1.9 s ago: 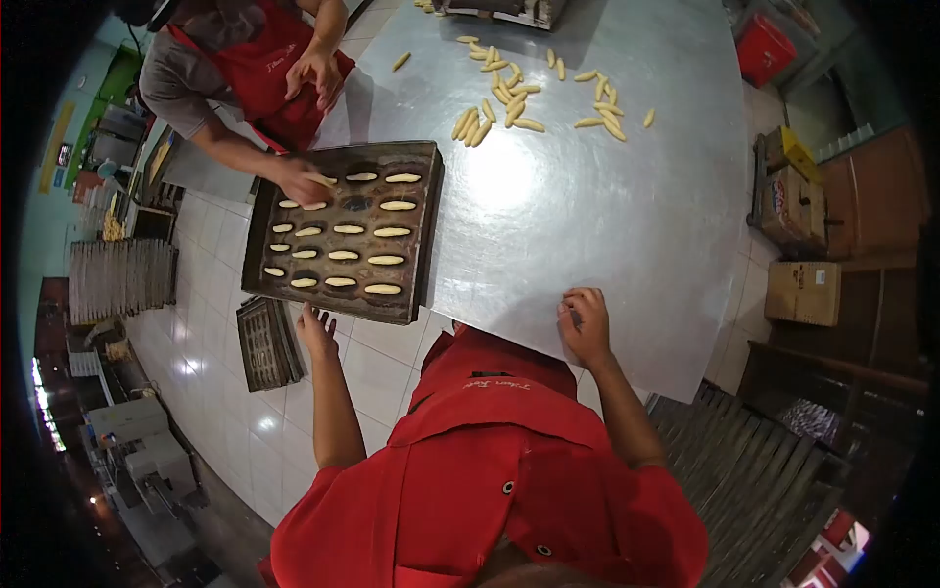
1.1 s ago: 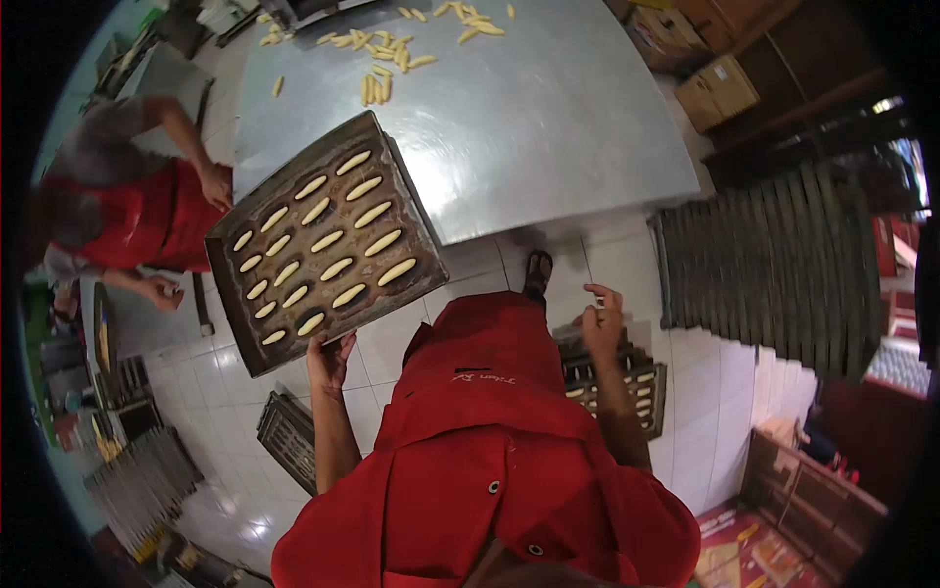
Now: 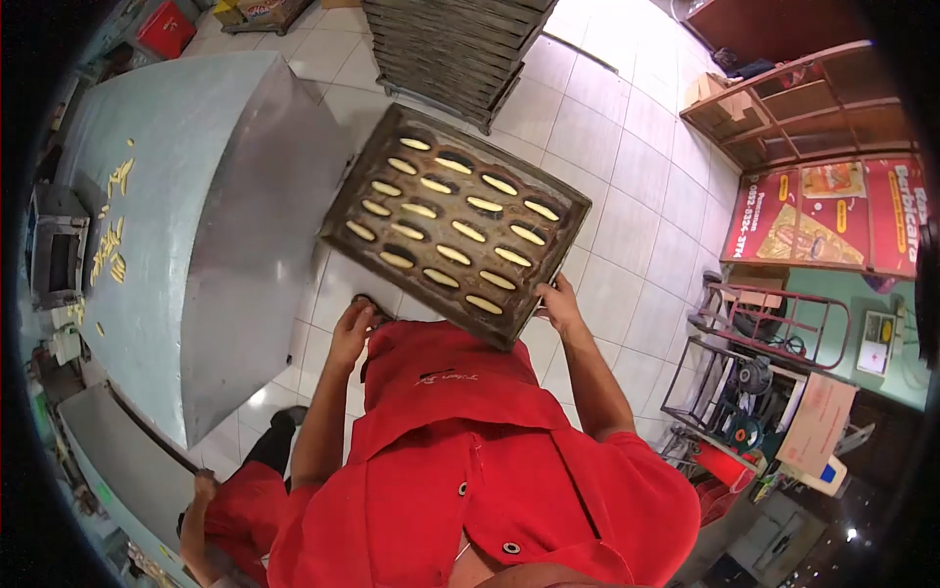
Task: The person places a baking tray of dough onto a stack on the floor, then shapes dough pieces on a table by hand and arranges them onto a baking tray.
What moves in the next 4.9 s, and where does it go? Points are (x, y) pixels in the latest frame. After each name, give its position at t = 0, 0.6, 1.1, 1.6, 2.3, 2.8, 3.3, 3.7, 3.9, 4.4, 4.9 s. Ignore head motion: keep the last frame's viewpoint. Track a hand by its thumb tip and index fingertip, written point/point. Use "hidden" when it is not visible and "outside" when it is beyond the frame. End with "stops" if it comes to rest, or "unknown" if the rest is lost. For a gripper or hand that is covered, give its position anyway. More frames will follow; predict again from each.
dark metal baking tray with oval molds: (455, 223) (509, 239) (512, 244) (495, 224) (495, 224) (495, 224) hidden hidden hidden hidden hidden
bunch of pale dough pieces: (88, 295) (88, 295) (88, 295) (88, 295) (88, 295) (88, 295) (88, 295) (88, 295) (99, 294) (108, 268) (147, 195)
left hand: (368, 306)/(369, 299) (411, 493)/(407, 492) (426, 512)/(428, 508) (422, 470)/(419, 465) (386, 456)/(387, 456) (214, 392)/(212, 388) (150, 313)/(149, 312) (153, 309)/(147, 312) (153, 308)/(148, 312) (156, 306)/(152, 309) (152, 287)/(149, 289)
right hand: (536, 290)/(541, 266) (569, 287)/(578, 271) (583, 304)/(585, 302) (579, 309)/(575, 310) (473, 232)/(476, 239) (259, 233)/(262, 232) (130, 236)/(133, 231) (109, 280)/(101, 288) (119, 283)/(111, 293) (115, 264)/(117, 268) (159, 160)/(160, 153)

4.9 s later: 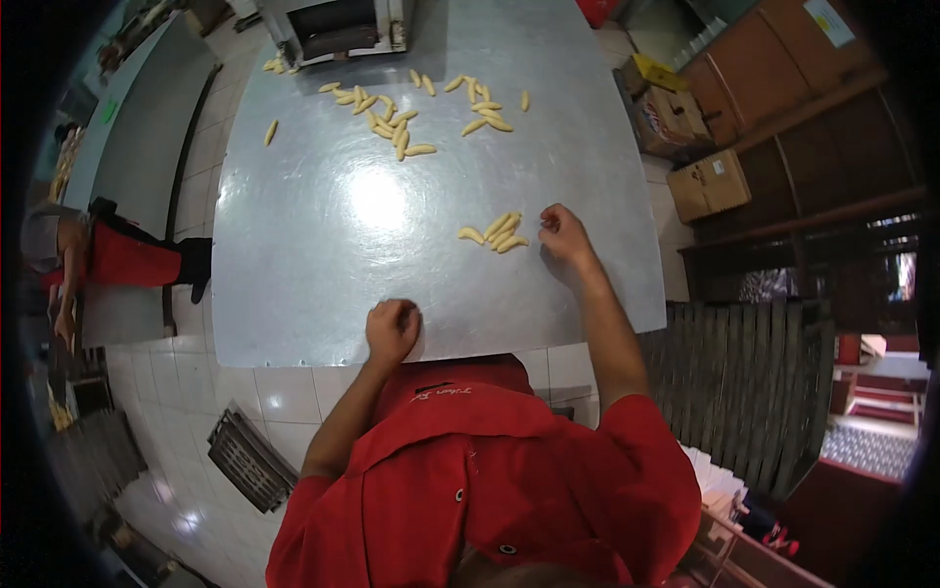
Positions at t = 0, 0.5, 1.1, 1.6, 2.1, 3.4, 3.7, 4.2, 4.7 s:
pale oblong dough piece: (470, 234) (470, 242) hidden hidden (477, 281) stops
pale oblong dough piece: (511, 244) (525, 258) hidden hidden (551, 263) (551, 263) (551, 263) (551, 263) (541, 264)
pale oblong dough piece: hidden hidden hidden hidden (463, 225) hidden (433, 345) (437, 319) (459, 332)
pale oblong dough piece: hidden hidden hidden hidden hidden (499, 291) (497, 288) (495, 283) (474, 317)
left hand: (415, 312)/(412, 309) (461, 248)/(462, 238) (478, 262)/(467, 228) (478, 239)/(461, 203) (454, 214)/(457, 216) (452, 265)/(441, 229) (439, 348)/(437, 326) (451, 313)/(461, 315) (459, 308)/(469, 302)
right hand: (540, 231)/(543, 216) (521, 265)/(529, 258) (533, 269)/(555, 235) (515, 242)/(530, 204) (505, 235)/(507, 226) (494, 262)/(499, 231) unknown

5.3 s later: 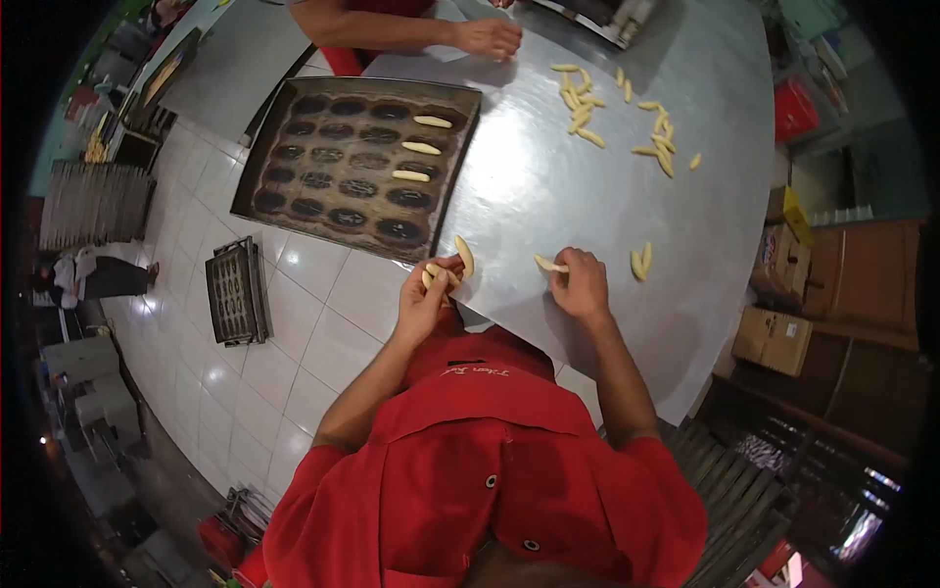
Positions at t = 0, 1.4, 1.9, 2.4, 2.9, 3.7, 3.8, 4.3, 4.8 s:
pale oblong dough piece: (464, 256) (455, 235) (436, 219) (357, 188) stops
pale oblong dough piece: (551, 265) (407, 193) stops
pale oblong dough piece: (429, 279) (398, 221) stops
pale oblong dough piece: (444, 273) (351, 207) (356, 227) (347, 222) (356, 220) (347, 218) stops
pale oblong dough piece: (637, 266) (637, 266) (637, 266) (637, 266) (637, 266) (572, 266) (567, 262) (569, 259) (536, 256)
pale oblong dough piece: (646, 257) (646, 257) (646, 257) (646, 257) (646, 257) (586, 259) (611, 265) (606, 268) (601, 271)
left hand: (440, 268)/(449, 260) (343, 212)/(348, 202) (344, 230)/(348, 219) (332, 220)/(332, 204) (348, 227)/(349, 214) (560, 268)/(560, 265) (550, 271)/(549, 258) (565, 279)/(580, 268) (536, 265)/(543, 255)
right hand: (553, 276)/(559, 267) (462, 233)/(456, 222) (437, 216)/(433, 201) (374, 191)/(371, 183) (564, 239)/(570, 234) (588, 263)/(589, 253) (610, 267)/(614, 256) (607, 270)/(638, 245) (601, 233)/(634, 211)

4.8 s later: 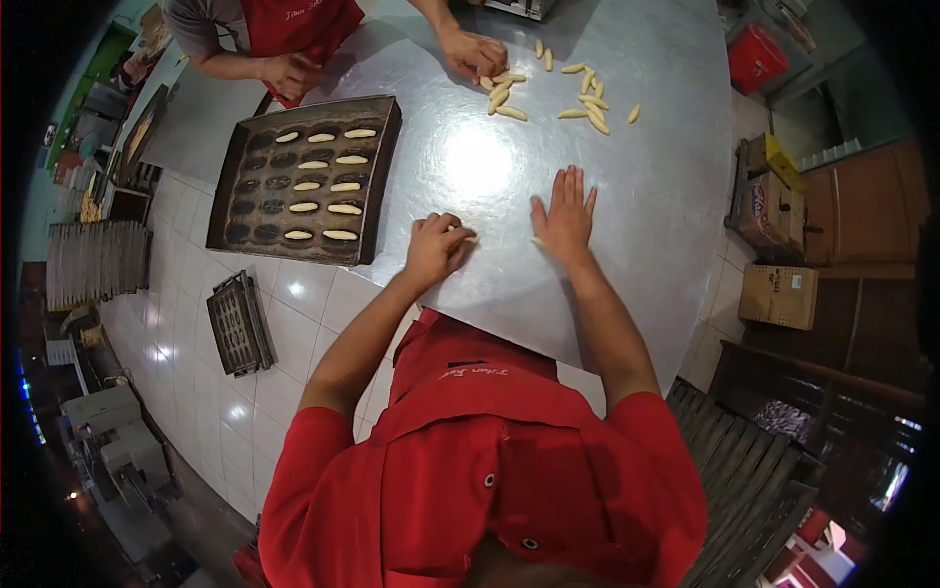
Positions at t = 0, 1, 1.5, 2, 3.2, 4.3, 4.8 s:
pale oblong dough piece: (470, 238) (274, 268) (263, 231) stops
pale oblong dough piece: (538, 241) (200, 215) (215, 189) (264, 186) (269, 207) stops
left hand: (465, 247)/(469, 235) (239, 256)/(251, 244) (176, 190)/(198, 160) (263, 231)/(266, 223) (266, 214)/(268, 204) (451, 252)/(455, 226) (487, 229)/(487, 196)
right hand: (532, 203)/(564, 174) (225, 228)/(225, 218) (234, 206)/(228, 196) (279, 192)/(279, 179) (462, 210)/(462, 207) (468, 246)/(456, 231) (505, 235)/(526, 203)

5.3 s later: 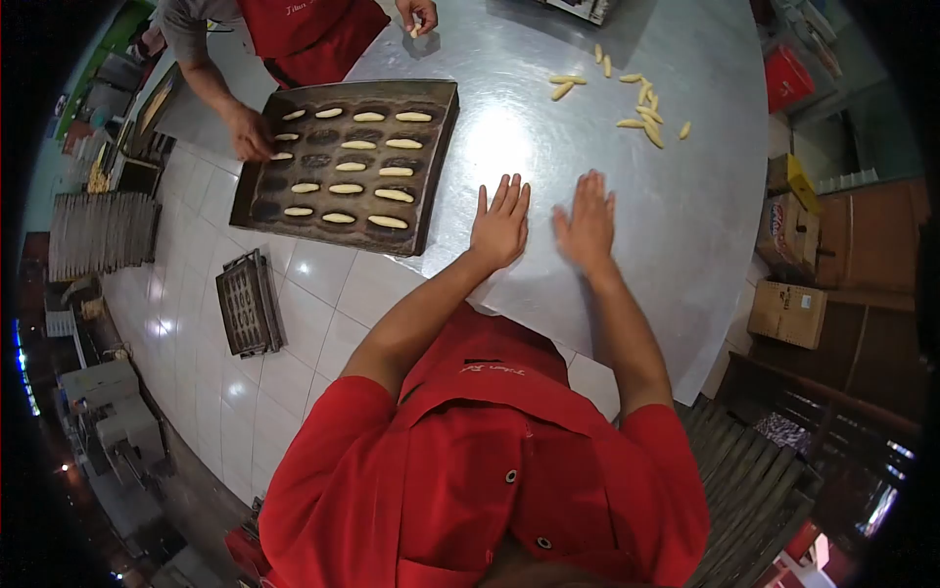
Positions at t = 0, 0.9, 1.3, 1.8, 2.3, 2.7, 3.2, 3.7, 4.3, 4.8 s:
dark metal baking tray with oval molds: (345, 166) (345, 166) (345, 166) (345, 166) (345, 166) (345, 166) (341, 161) (344, 165) (300, 218) (253, 331)
pale oblong dough piece: hidden (275, 147) (293, 156) (311, 165) (311, 165) (311, 165) (311, 165) (311, 165) (311, 165) hidden
pale oblong dough piece: hidden (278, 188) (282, 108) (313, 143) (313, 143) (313, 143) (313, 143) (313, 143) (313, 143) hidden
left hand: (524, 220)/(525, 186) (273, 179)/(282, 170) (254, 107)/(263, 87) (286, 190)/(290, 176) (385, 270)/(390, 262) (329, 258)/(333, 257) (290, 226)/(305, 234) (297, 228)/(312, 225) (231, 241)/(243, 233) (150, 330)/(163, 316)
right hand: (556, 209)/(583, 178) (281, 152)/(278, 139) (275, 133)/(277, 120) (392, 138)/(391, 133) (519, 130)/(533, 113) (527, 191)/(531, 172) (583, 269)/(584, 258) (519, 364)/(525, 356) (265, 348)/(301, 358) (242, 440)/(257, 437)

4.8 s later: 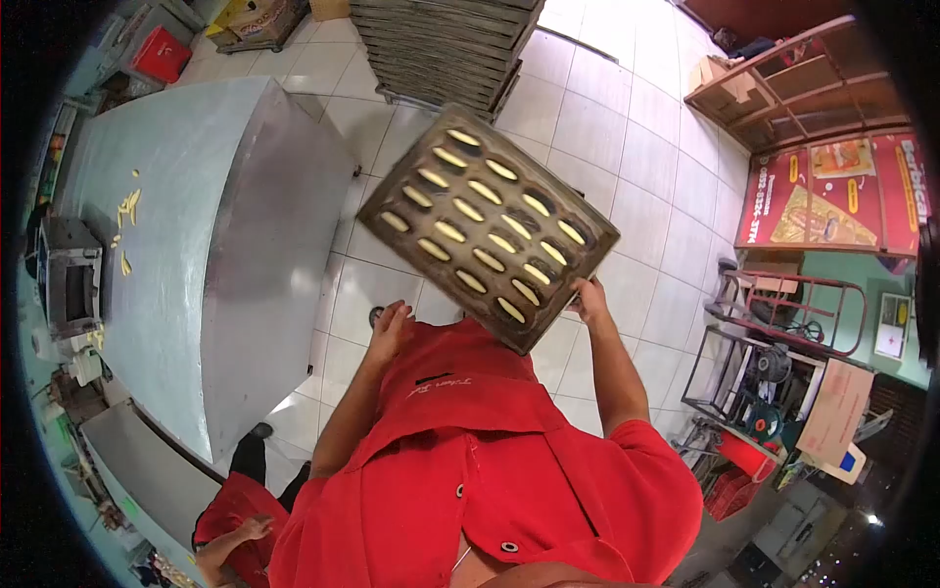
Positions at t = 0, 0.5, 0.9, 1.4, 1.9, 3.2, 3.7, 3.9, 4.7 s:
dark metal baking tray with oval molds: (488, 225) (534, 191) (521, 200) (514, 187) (514, 187) hidden hidden hidden hidden
bunch of pale dough pieces: (129, 206) (129, 206) (129, 206) (129, 206) (129, 206) (129, 206) (235, 87) (241, 86) (255, 107)
left hand: (402, 307)/(402, 302) (296, 327)/(296, 334) (281, 323)/(283, 333) (296, 312)/(300, 322) (309, 296)/(311, 305) (228, 126)/(222, 126) (232, 130)/(223, 131) (233, 130)/(224, 131) (239, 129)/(237, 128)
right hand: (573, 284)/(573, 271) (520, 241)/(518, 241) (493, 249)/(488, 253) (504, 221)/(502, 229) (490, 196)/(491, 202) (261, 71)/(263, 70) (226, 90)/(232, 83) (233, 89)/(239, 85) (256, 92)/(256, 95)

